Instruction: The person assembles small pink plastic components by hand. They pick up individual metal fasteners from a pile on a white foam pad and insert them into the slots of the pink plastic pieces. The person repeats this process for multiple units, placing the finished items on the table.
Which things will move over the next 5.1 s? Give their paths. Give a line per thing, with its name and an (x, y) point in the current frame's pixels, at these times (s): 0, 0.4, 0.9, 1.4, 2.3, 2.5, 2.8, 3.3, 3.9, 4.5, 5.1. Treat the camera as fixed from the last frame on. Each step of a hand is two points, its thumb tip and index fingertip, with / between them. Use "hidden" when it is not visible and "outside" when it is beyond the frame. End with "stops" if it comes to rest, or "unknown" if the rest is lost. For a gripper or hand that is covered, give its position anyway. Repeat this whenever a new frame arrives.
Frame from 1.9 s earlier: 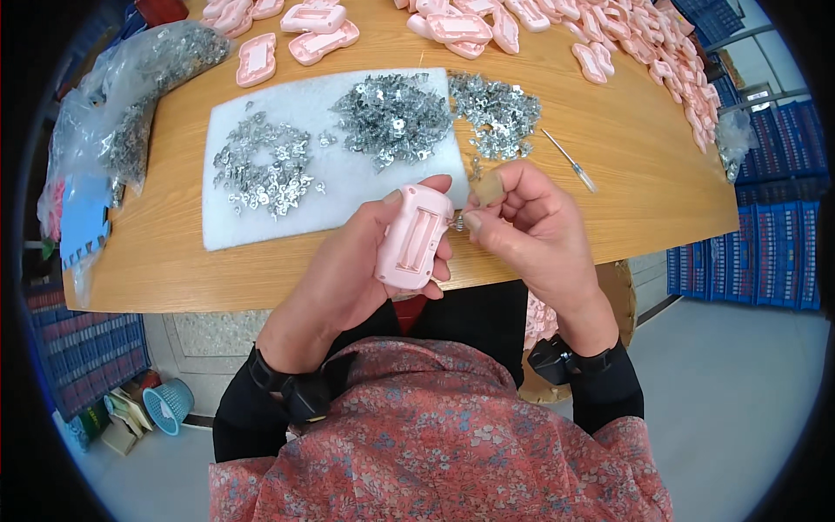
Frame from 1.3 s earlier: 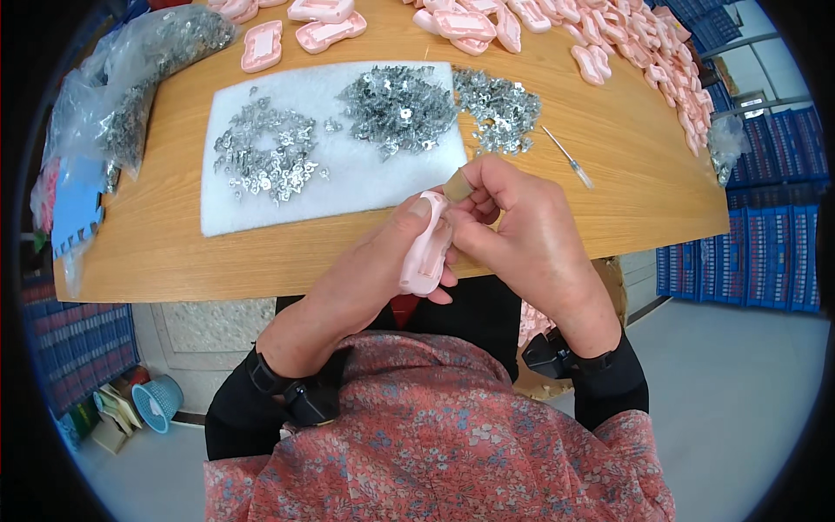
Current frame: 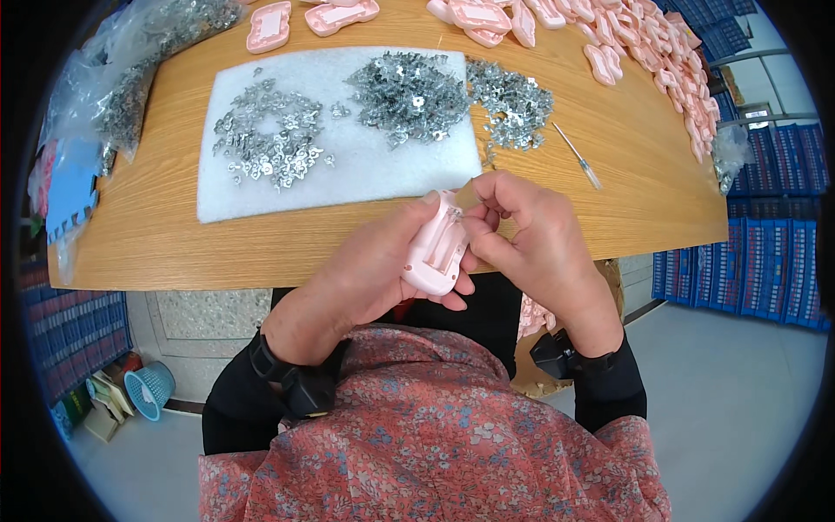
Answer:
pink plastic shell: (437, 244) (440, 240) (441, 242) (440, 245) (438, 241) (440, 242) (441, 248) (453, 266) (404, 217) (467, 186) (453, 268)
left hand: (426, 191)/(468, 236) (425, 189)/(467, 229) (430, 193)/(469, 232) (425, 193)/(467, 203) (425, 192)/(464, 195) (424, 194)/(461, 194) (429, 194)/(467, 195) (443, 241)/(469, 213) (413, 176)/(461, 189) (441, 173)/(448, 145) (454, 215)/(483, 195)
right hand: (470, 225)/(476, 206) (473, 215)/(481, 200) (473, 219)/(482, 205) (470, 212)/(480, 207) (471, 221)/(479, 209) (474, 232)/(481, 218) (469, 226)/(468, 209) (476, 231)/(470, 216) (477, 224)/(471, 197) (462, 235)/(494, 175) (496, 253)/(483, 213)

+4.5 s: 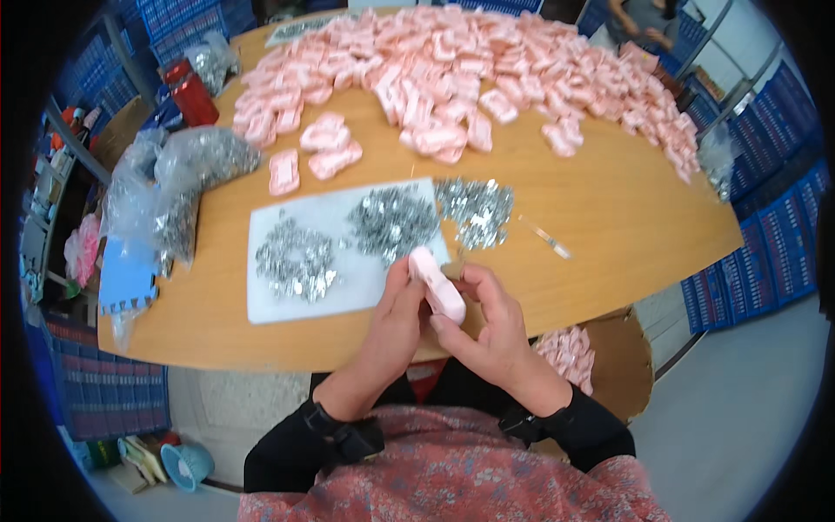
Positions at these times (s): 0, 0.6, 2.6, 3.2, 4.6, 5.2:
pink plastic shell: (437, 286) (426, 345) (394, 320) (395, 320) (406, 322) (378, 322)
left hand: (419, 279)/(425, 256) (416, 309)/(451, 290) (368, 283)/(412, 292) (370, 282)/(414, 291) (407, 314)/(413, 286) (377, 301)/(398, 297)
right hand: (432, 322)/(451, 275) (452, 331)/(439, 305) (407, 300)/(404, 285) (410, 299)/(410, 284) (422, 299)/(421, 282) (420, 296)/(418, 275)

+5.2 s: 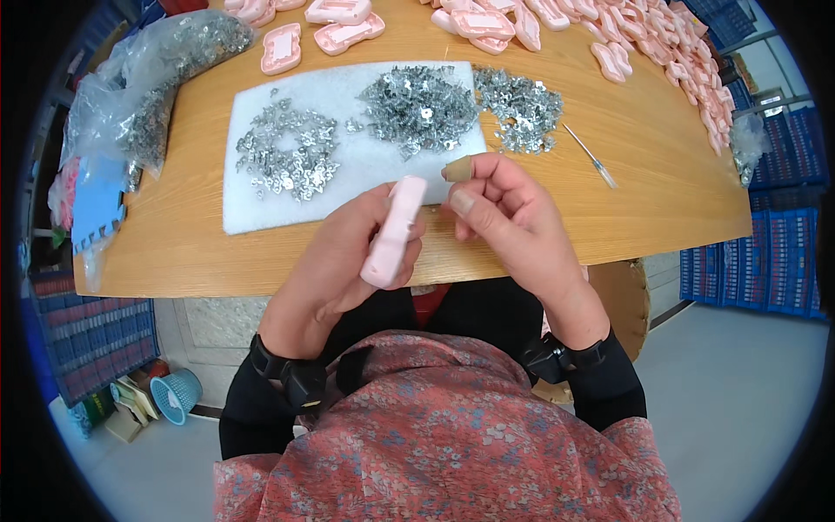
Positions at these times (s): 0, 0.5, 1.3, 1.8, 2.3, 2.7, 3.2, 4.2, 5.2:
pink plastic shell: (394, 232) (377, 232) (381, 245) (404, 259) (335, 257) (338, 247) (381, 222) (418, 231) (413, 231)
small metal spring contact: hidden hidden hidden hidden hidden (351, 126) (401, 163) (461, 163) (462, 155)
left hand: (394, 204)/(423, 201) (379, 205)/(419, 196) (382, 209)/(424, 217) (398, 226)/(424, 198) (331, 232)/(358, 183) (338, 228)/(367, 186) (350, 174)/(400, 157) (393, 186)/(443, 182) (383, 180)/(440, 177)
right hand: (456, 201)/(453, 174) (422, 218)/(426, 177) (421, 210)/(415, 201) (490, 180)/(483, 177) (378, 129)/(366, 116) (371, 126)/(356, 113) (417, 169)/(429, 145) (472, 167)/(474, 157) (472, 160)/(476, 141)

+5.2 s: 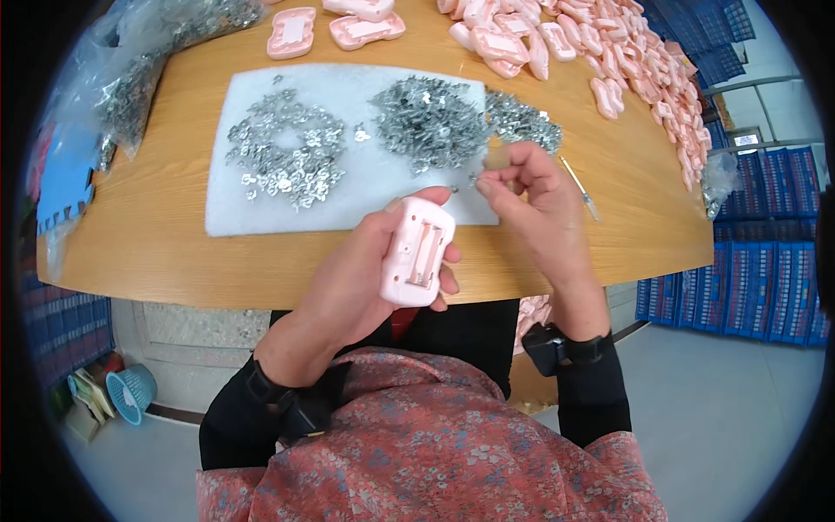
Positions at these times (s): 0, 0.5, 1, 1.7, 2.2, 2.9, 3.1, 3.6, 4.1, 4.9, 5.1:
pink plastic shell: (417, 252) (425, 263) (437, 245) (406, 244) (397, 240) (410, 243) (424, 252) (428, 253) (428, 250) (434, 258) (434, 258)
small metal spring contact: (474, 179) (467, 235) (489, 237) (477, 207) (470, 190) (480, 195) (446, 210) (440, 221) (435, 221) (445, 226) (448, 228)
left hand: (394, 196)/(448, 198) (439, 231)/(453, 208) (467, 254)/(466, 239) (401, 186)/(431, 177) (385, 188)/(427, 184) (388, 187)/(443, 187) (407, 198)/(455, 199) (414, 199)/(455, 205) (407, 195)/(458, 204) (425, 200)/(460, 215) (423, 204)/(458, 227)
right hand: (484, 185)/(490, 167) (485, 237)/(493, 208) (510, 231)/(514, 203) (492, 189)/(485, 178) (482, 199)/(484, 180) (494, 196)/(501, 183) (455, 216)/(464, 202) (452, 225)/(459, 209) (470, 223)/(482, 211) (466, 230)/(475, 211) (462, 233)/(465, 217)

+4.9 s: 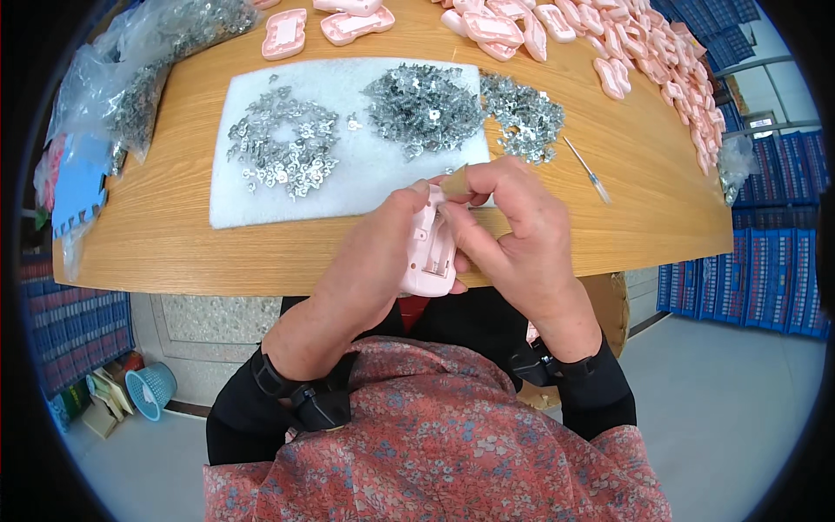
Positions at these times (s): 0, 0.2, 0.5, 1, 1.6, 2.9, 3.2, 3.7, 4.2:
pink plastic shell: (429, 243) (430, 243) (430, 242) (430, 242) (458, 258) (418, 241) (441, 260) (503, 237) (610, 312)
left hand: (417, 184)/(456, 198) (415, 189)/(454, 211) (417, 184)/(460, 204) (415, 186)/(456, 195) (448, 232)/(461, 208) (432, 194)/(471, 222) (459, 222)/(491, 248) (456, 220)/(483, 212) (450, 228)/(459, 216)
right hand: (458, 211)/(464, 191) (454, 216)/(454, 198) (462, 216)/(467, 194) (479, 206)/(485, 186) (480, 205)/(473, 187) (461, 210)/(453, 200) (480, 229)/(460, 209) (544, 218)/(524, 205) (626, 311)/(629, 301)

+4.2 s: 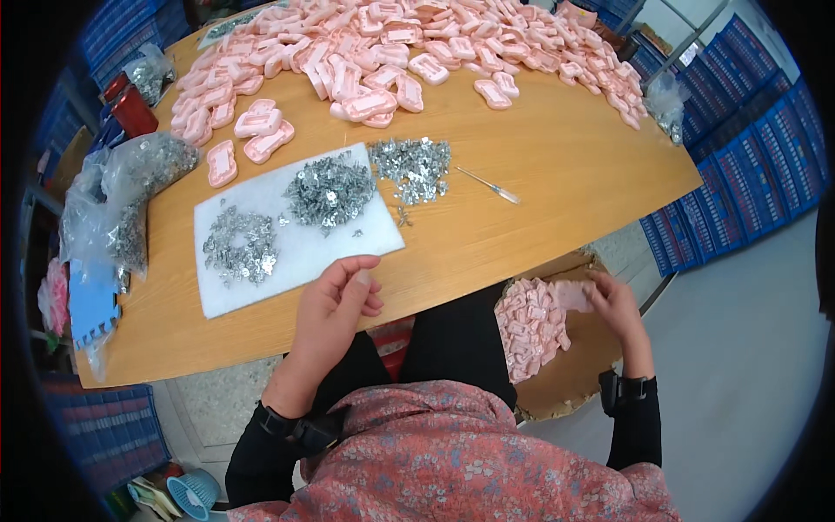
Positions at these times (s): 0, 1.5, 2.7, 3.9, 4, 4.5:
pink plastic shell: (410, 93) (334, 283) (339, 274) (383, 296) (383, 294) (388, 291)
small metal battery contact: hidden hidden (393, 258) (363, 251) stops
left hand: (365, 274)/(375, 264) (315, 251)/(333, 225) (382, 268)/(378, 239) (326, 236)/(382, 239) (326, 232)/(380, 245) (329, 234)/(384, 250)
right hand: (587, 288)/(589, 278) (412, 271)/(406, 255) (402, 266)/(408, 246) (378, 251)/(384, 235) (377, 251)/(384, 234) (370, 256)/(373, 244)

